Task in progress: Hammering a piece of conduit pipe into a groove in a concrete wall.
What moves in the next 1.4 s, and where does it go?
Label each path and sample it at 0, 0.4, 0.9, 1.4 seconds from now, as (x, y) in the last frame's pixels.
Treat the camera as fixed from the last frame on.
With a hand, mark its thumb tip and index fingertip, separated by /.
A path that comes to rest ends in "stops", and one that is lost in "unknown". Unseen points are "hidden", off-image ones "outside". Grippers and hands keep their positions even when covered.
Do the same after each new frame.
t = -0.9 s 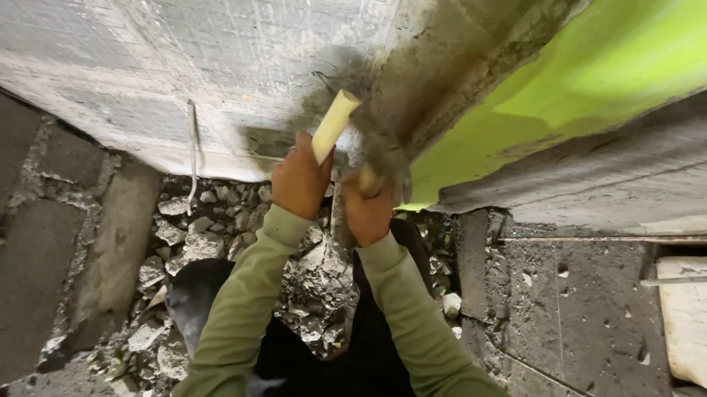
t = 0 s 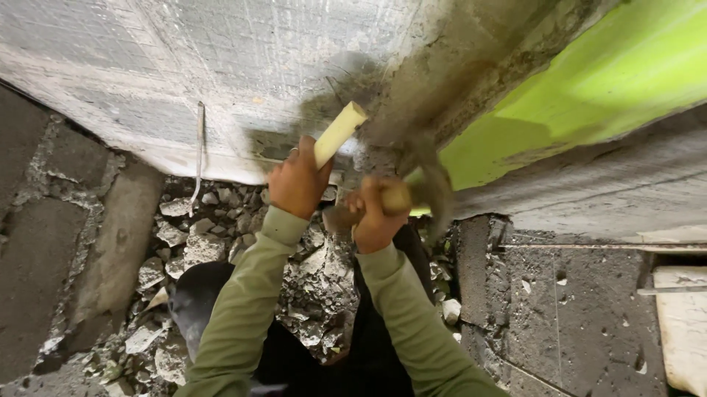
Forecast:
claw hammer with wooden handle: (413, 193) (402, 186) (381, 165) (398, 182)
right hand: (367, 175)/(367, 189) (347, 177)/(358, 185) (352, 187)/(356, 192) (356, 179)/(363, 184)

